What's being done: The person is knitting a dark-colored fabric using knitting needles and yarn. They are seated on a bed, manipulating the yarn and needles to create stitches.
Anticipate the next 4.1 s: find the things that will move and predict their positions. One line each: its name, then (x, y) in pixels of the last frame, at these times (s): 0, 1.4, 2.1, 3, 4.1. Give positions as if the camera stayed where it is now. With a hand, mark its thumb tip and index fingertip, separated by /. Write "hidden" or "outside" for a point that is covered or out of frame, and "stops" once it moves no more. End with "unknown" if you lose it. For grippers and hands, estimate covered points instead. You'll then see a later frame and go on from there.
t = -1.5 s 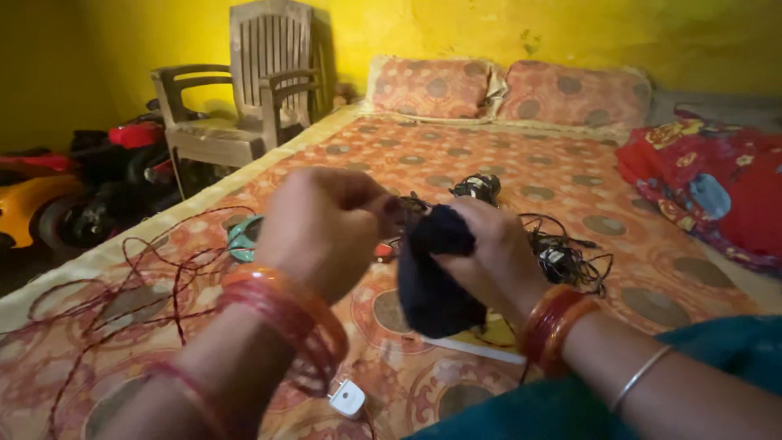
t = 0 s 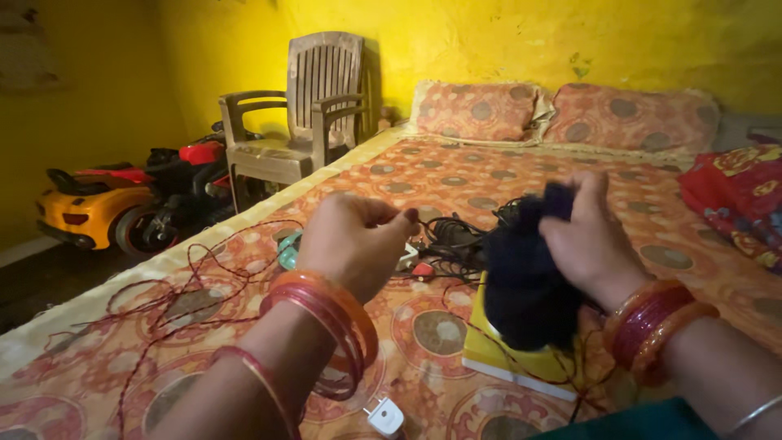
dark navy cloth: (532, 275) (462, 279) (553, 260) (552, 275) (566, 317)
red twisted cord with white plug: (434, 229) (452, 214) (455, 182) (430, 228) (505, 249)
left hand: (415, 214)/(407, 230) (445, 212)/(445, 210) (359, 165)/(372, 182) (344, 198)/(360, 229) (489, 240)/(484, 245)
right hand: (542, 219)/(567, 179) (478, 246)/(451, 200) (567, 227)/(556, 193) (540, 240)/(546, 217) (538, 249)/(532, 258)

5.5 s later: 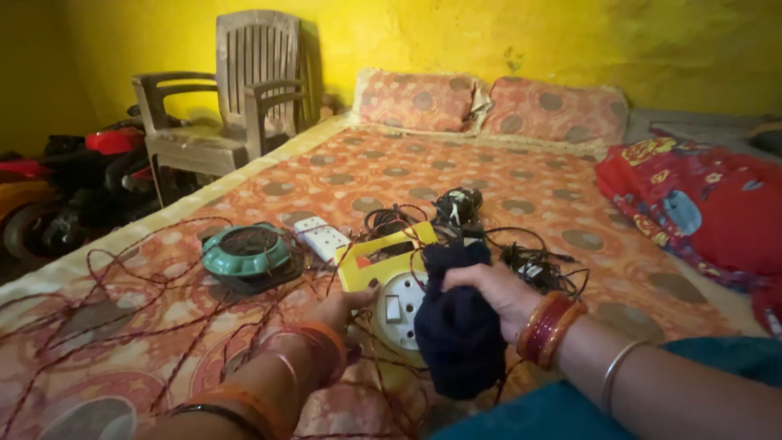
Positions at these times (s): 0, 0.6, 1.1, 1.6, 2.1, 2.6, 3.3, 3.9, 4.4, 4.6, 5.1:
dark navy cloth: (458, 324) (605, 195) (731, 186) (678, 244) (692, 221) (504, 238) (427, 310) (417, 302) stops
yellow extension reel: (397, 299) (566, 155) (753, 125) (664, 206) (643, 269) stops
red twisted cord with white plug: (385, 354) (461, 143) (624, 129) (615, 284) (558, 334) (558, 334) (558, 334) (558, 334) (558, 334) (558, 334) (556, 294)
tangled thin black cable bundle: (534, 269) (534, 269) (534, 269) (534, 269) (534, 269) (534, 269) (466, 258) (464, 259) (461, 262) (468, 269) (441, 272)
black power brick with coiled thick cable: (391, 224) (391, 224) (391, 224) (391, 224) (391, 224) (391, 224) (391, 224) (391, 224) (391, 224) (391, 224) (350, 230)
small black charger: hidden (465, 227) (465, 227) (465, 227) (465, 227) (465, 227) (465, 227) (465, 227) (465, 227) (442, 229) (387, 235)
left hand: (374, 289)/(368, 308) (460, 169)/(464, 172) (607, 119)/(611, 129) (613, 165)/(600, 208) (561, 171)/(547, 214) (518, 186)/(516, 217) (422, 284)/(422, 301) (408, 325)/(403, 290) (390, 309)/(389, 273) (397, 306)/(389, 255) (395, 306)/(387, 250)
right hand: (442, 284)/(437, 282) (581, 159)/(595, 185) (737, 141)/(715, 161) (738, 201)/(721, 218) (738, 181)/(731, 204) (579, 202)/(576, 221) (431, 276)/(429, 287) (482, 234)/(505, 238) (491, 199)/(488, 199) (454, 208)/(451, 209) (369, 232)/(365, 213)

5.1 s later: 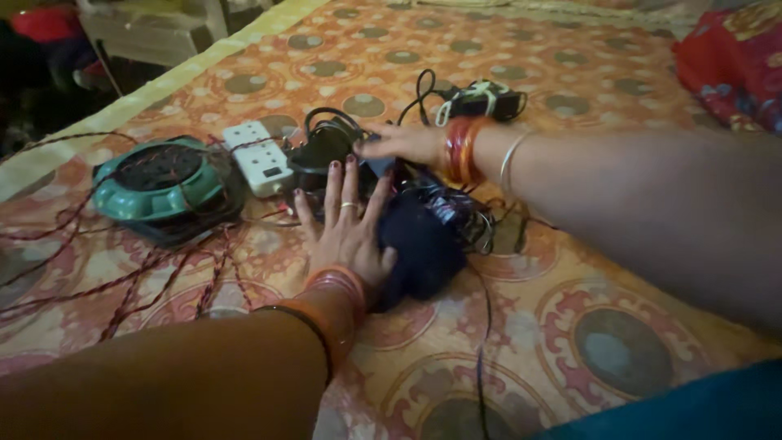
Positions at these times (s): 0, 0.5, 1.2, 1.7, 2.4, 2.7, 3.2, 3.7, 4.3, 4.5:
red twisted cord with white plug: (603, 233) (609, 184) (608, 201) (629, 212) (698, 191) stops
black adapter tied with white cord: (483, 104) (483, 104) (483, 104) (483, 104) (483, 104) (483, 104) (483, 104) (447, 113) (425, 118) (355, 111)
tangled thin black cable bundle: (458, 214) (470, 211) (470, 211) (470, 211) (470, 211) (419, 211) (424, 217) stops
left hand: (392, 254)/(382, 178) (393, 252)/(374, 203) (378, 281)/(371, 223) (375, 292)/(362, 241) (381, 286)/(381, 220) (376, 289)/(387, 206) (368, 295)/(366, 208) (365, 301)/(361, 209) stops
right hand: (358, 151)/(354, 122) (612, 114)/(614, 125) (547, 244)/(543, 220) (592, 150)/(568, 150) (564, 140)/(565, 156) (466, 220)/(444, 228) (513, 156)/(522, 146) (434, 112)/(431, 111) (415, 119)/(409, 114) (369, 132)/(358, 121)

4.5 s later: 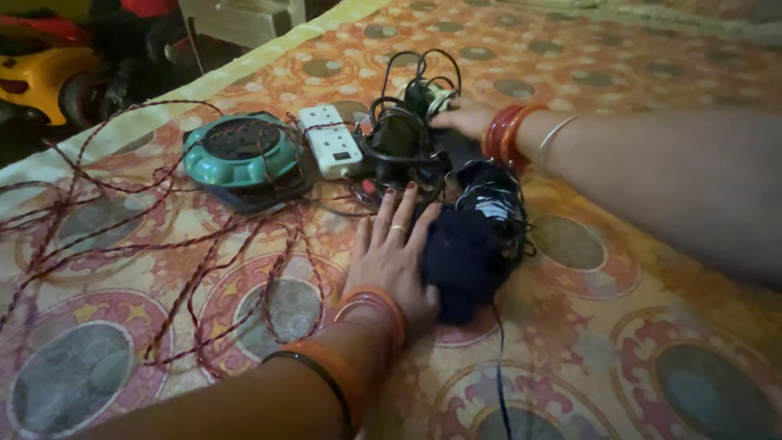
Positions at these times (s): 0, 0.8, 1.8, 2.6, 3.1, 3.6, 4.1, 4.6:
dark navy cloth: (464, 260) (376, 244) (365, 256) (490, 275) (462, 282) (478, 230) (536, 50) (538, 119)
black adapter tied with white cord: (428, 101) (455, 121) stops
black power brick with coiled thick cable: (397, 141) (403, 168) stops
small black charger: (457, 149) (472, 166) stops
long thin black wire: (501, 361) (501, 361) (501, 361) (419, 301) (393, 291) (381, 171) outside (405, 67)
left hand: (429, 285)/(433, 200) (363, 248)/(338, 197) (343, 295)/(324, 242) (389, 288)/(390, 270) (352, 328)/(348, 306) (367, 141)/(371, 117) (399, 11)/(418, 29) (369, 43)/(387, 49)
right hand: (437, 124)/(426, 112) (512, 408)/(460, 390) (443, 340)/(445, 308) (537, 258)/(532, 254) (440, 338)/(480, 285) (491, 228)/(470, 174) outside (535, 46)/(514, 22)

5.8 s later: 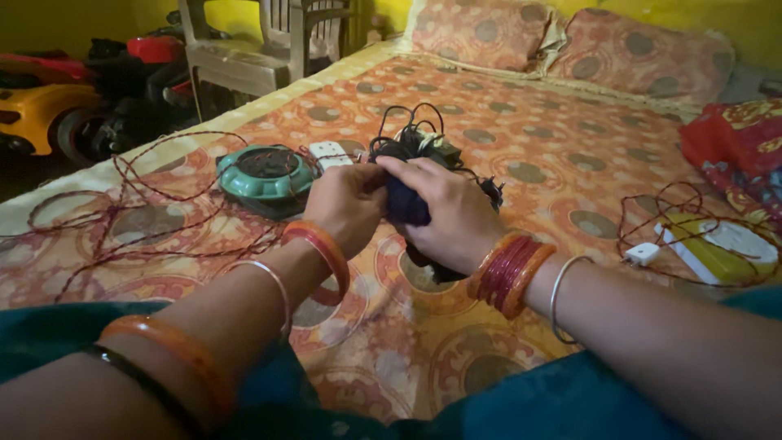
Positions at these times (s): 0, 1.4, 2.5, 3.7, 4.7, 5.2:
dark navy cloth: (409, 205) (494, 158) (506, 141) (536, 151) (451, 132) (456, 103)
long thin black wire: (384, 177) (483, 58) (497, 51) hidden (424, 70) (431, 33)
left hand: (382, 192)/(391, 178) (487, 4)/(491, 3) (509, 30)/(510, 37) outside (427, 79)/(424, 65) (427, 37)/(420, 30)
right hand: (393, 219)/(382, 158) (479, 120)/(495, 108) (494, 100)/(519, 50) (520, 106)/(533, 91) (423, 93)/(441, 68) (431, 50)/outside

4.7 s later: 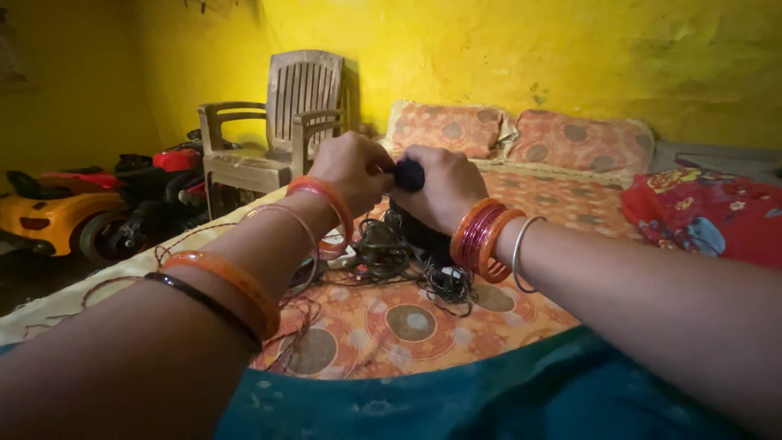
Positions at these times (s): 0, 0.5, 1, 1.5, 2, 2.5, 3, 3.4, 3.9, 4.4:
dark navy cloth: (418, 214) (418, 193) (452, 230) (403, 210) (443, 205) (439, 215) (465, 231) (451, 219) (464, 241) (449, 222)
long thin black wire: (393, 171) (395, 148) (366, 136) (391, 135) (422, 135) (423, 141) (431, 161) (428, 158) (426, 169) (415, 164)
left hand: (394, 179)/(391, 169) (390, 154)/(385, 149) (334, 78)/(329, 73) (383, 130)/(376, 129) (415, 129)/(406, 124) (417, 146)/(412, 141) (411, 158)/(408, 159) (414, 160)/(415, 151) (409, 171)/(407, 169) (409, 163)/(403, 160)
right hand: (391, 189)/(403, 171) (394, 161)/(416, 122) (437, 199)/(452, 176) (382, 172)/(371, 145) (418, 166)/(425, 150) (414, 174)/(419, 132) (440, 189)/(451, 159) (422, 168)/(436, 144) (431, 205)/(437, 162) (424, 196)/(446, 136)

